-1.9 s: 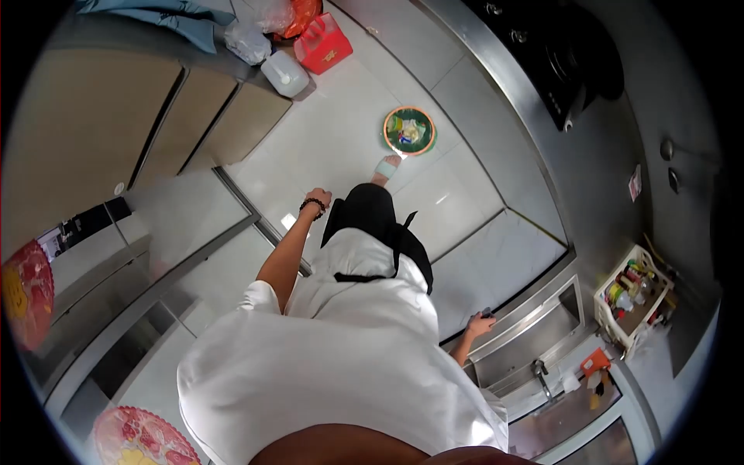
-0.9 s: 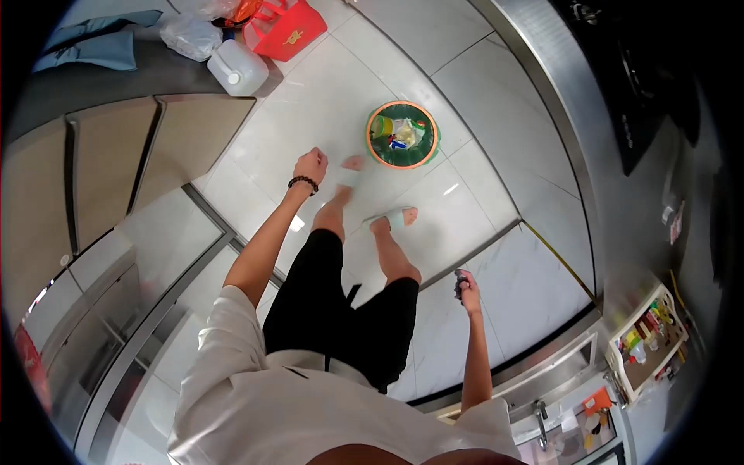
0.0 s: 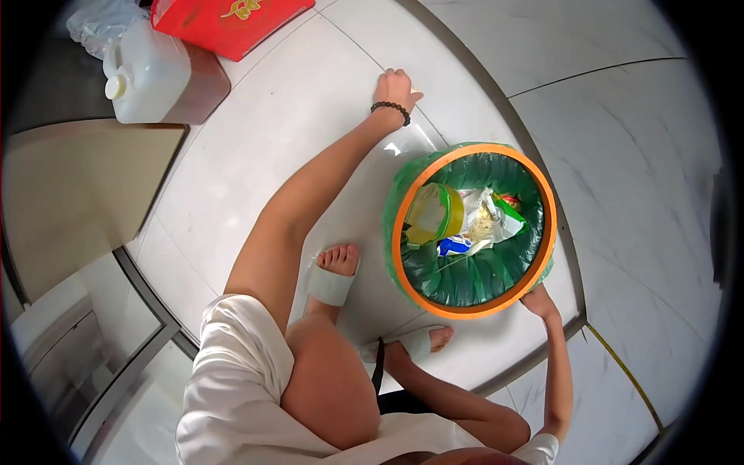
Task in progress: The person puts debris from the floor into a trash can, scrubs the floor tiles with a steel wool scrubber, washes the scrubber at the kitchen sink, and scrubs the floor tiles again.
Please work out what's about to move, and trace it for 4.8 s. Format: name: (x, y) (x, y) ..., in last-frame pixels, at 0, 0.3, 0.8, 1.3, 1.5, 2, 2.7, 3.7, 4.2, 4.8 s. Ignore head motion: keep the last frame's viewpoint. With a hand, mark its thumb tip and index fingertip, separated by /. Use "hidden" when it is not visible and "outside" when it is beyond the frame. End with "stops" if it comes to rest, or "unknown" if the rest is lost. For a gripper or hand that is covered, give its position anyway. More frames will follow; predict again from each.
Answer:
trash can with orange rim and green liner: (471, 230) (471, 230) (471, 230) (471, 230) (471, 230) (471, 229) (385, 91) (427, 124) stops
steel wool scrubber: (534, 335) (528, 297) (518, 311) (518, 309) (516, 312) (514, 326) (532, 320) (550, 281) (558, 302) (570, 317)
small pale scrap of debris: (417, 91) (417, 91) (435, 90) (468, 89) hidden hidden hidden hidden hidden hidden
left hand: (419, 95)/(401, 83) (413, 91)/(402, 80) (415, 90)/(411, 88) (459, 97)/(466, 103) (495, 205)/(494, 198) (492, 176)/(501, 158) (321, 41)/(311, 32) (464, 324)/(469, 320) (465, 322)/(473, 319) (446, 313)/(455, 306)
right hand: (517, 289)/(513, 279) (527, 296)/(522, 288) (519, 312)/(509, 301) (522, 313)/(512, 302) (519, 317)/(510, 305) (516, 335)/(512, 321) (530, 325)/(537, 320) (552, 295)/(557, 288) (551, 313)/(557, 305) (559, 321)/(568, 315)

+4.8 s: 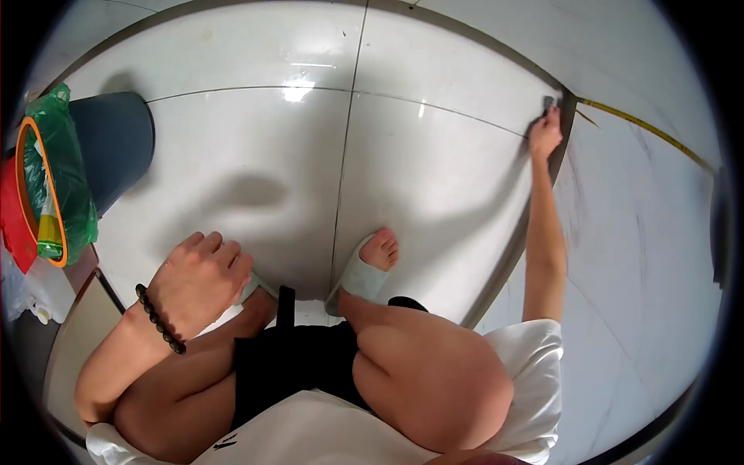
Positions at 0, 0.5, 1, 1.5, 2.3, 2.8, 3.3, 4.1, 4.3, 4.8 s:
steel wool scrubber: (550, 105) (550, 87) (440, 41) (525, 66) (543, 78) (509, 59) (559, 100) (559, 105) (561, 102) (548, 100)
left hand: (238, 279)/(232, 268) (243, 260)/(237, 252) (251, 248)/(244, 243) (246, 262)/(239, 255) (235, 262)/(228, 257) (235, 263)/(229, 253) (246, 265)/(236, 255) (241, 257)/(234, 248) (237, 261)/(227, 252) (237, 263)/(227, 255)
right hand: (541, 119)/(545, 104) (547, 100)/(548, 87) (466, 61)/(453, 39) (525, 80)/(522, 68) (535, 87)/(536, 77) (507, 79)/(507, 63) (550, 109)/(555, 103) (553, 106)/(556, 111) (557, 101)/(567, 107) (543, 100)/(549, 94)

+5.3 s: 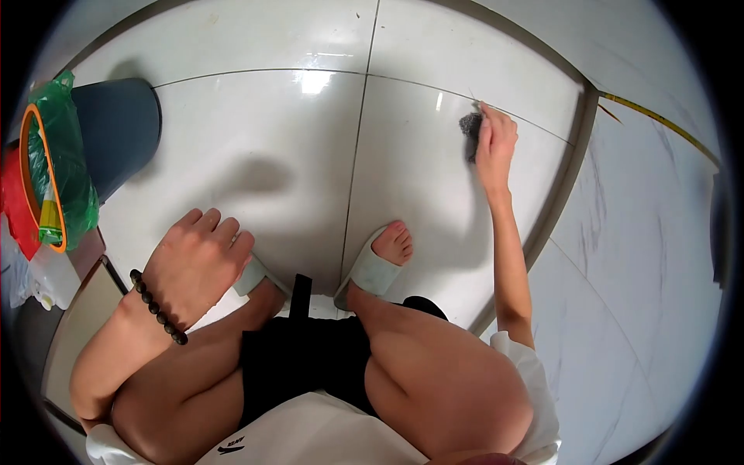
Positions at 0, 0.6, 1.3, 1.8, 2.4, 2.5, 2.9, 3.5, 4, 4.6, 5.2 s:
steel wool scrubber: (471, 128) (471, 128) (471, 128) (471, 128) (471, 128) (471, 128) (471, 128) (471, 128) (471, 128) (476, 131) (563, 97)
thin sliver of debris: (474, 99) (479, 101) hidden hidden hidden hidden (250, 272) hidden hidden hidden hidden
left hand: (238, 255)/(228, 250) (214, 263)/(211, 261) (192, 251)/(194, 240) (193, 270)/(194, 254) (220, 267)/(227, 269) (218, 269)/(223, 273) (204, 261)/(209, 268) unknown
right hand: (485, 122)/(482, 107) (481, 105)/(484, 106) (457, 84)/(460, 83) (451, 95)/(456, 95) (269, 269)/(267, 266) (271, 269)/(267, 265) (264, 264)/(246, 260) (308, 218)/(275, 229) (394, 132)/(384, 139) (469, 161)/(483, 138) (559, 103)/(570, 95)

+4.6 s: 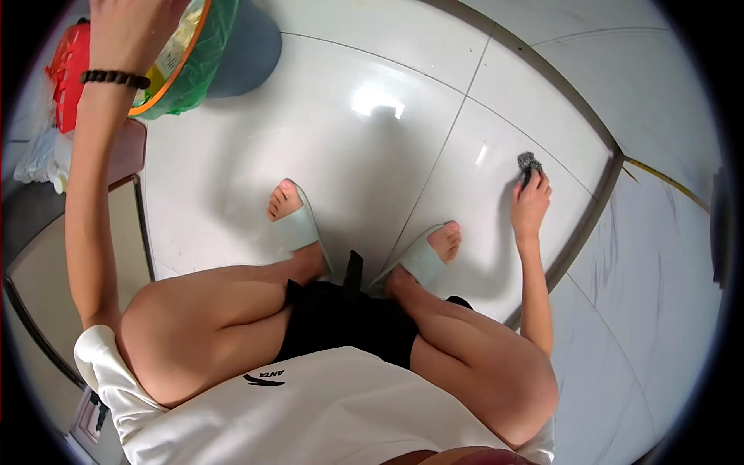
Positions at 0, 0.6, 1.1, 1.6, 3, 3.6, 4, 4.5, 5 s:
steel wool scrubber: (529, 166) (596, 158) (571, 141) (539, 122) (570, 174) hidden hidden hidden hidden
left hand: outside (323, 70)/(344, 55) (320, 90)/(335, 76) (328, 90)/(344, 76) (359, 161)/(365, 153) (421, 413)/(453, 393) unknown
right hand: (522, 186)/(537, 170) (593, 161)/(602, 157) (609, 140)/(616, 140) (554, 135)/(553, 117) (593, 180)/(582, 146) unknown

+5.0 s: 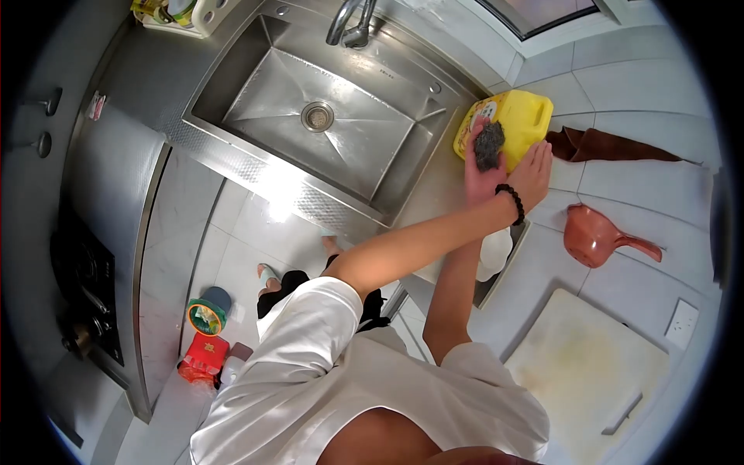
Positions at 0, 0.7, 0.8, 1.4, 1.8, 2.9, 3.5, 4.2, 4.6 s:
steel wool scrubber: (488, 145) (511, 148) (510, 149) (390, 163) (227, 231) (239, 166) (232, 167) (244, 141) (226, 179)
left hand: (521, 160)/(513, 136) (536, 176)/(540, 150) (536, 178)/(539, 153) (415, 215)/(411, 205) (211, 274)/(214, 273) (237, 264)/(238, 264) (244, 256)/(244, 257) (244, 255)/(243, 257) (242, 252)/(239, 252)
right hand: (496, 168)/(482, 149) (514, 182)/(497, 162) (517, 181)/(500, 160) (425, 164)/(394, 146) (225, 227)/(219, 212) (242, 167)/(239, 162) (234, 171)/(235, 167) (241, 145)/(244, 137) (228, 182)/(229, 179)

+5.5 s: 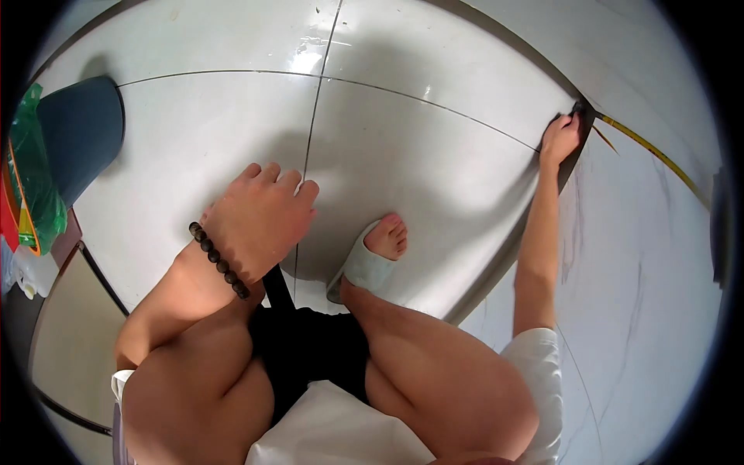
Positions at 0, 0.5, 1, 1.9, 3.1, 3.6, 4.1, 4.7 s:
steel wool scrubber: (578, 113) (574, 128) (545, 68) (460, 26) outside (442, 9) (478, 42) (324, 46)
left hand: (302, 211)/(294, 200) (302, 217)/(294, 203) (305, 216)/(298, 204) (305, 217)/(300, 201) (281, 241)/(280, 228) (280, 249)/(279, 236) (283, 253)/(282, 238) (299, 257)/(290, 240)
right hand: (568, 118)/(574, 114) (564, 132)/(570, 124) (531, 87)/(540, 72) (451, 67)/(460, 34) (418, 15)/(430, 6) (428, 29)/(439, 11) (461, 68)/(474, 41) (334, 96)/(331, 51)

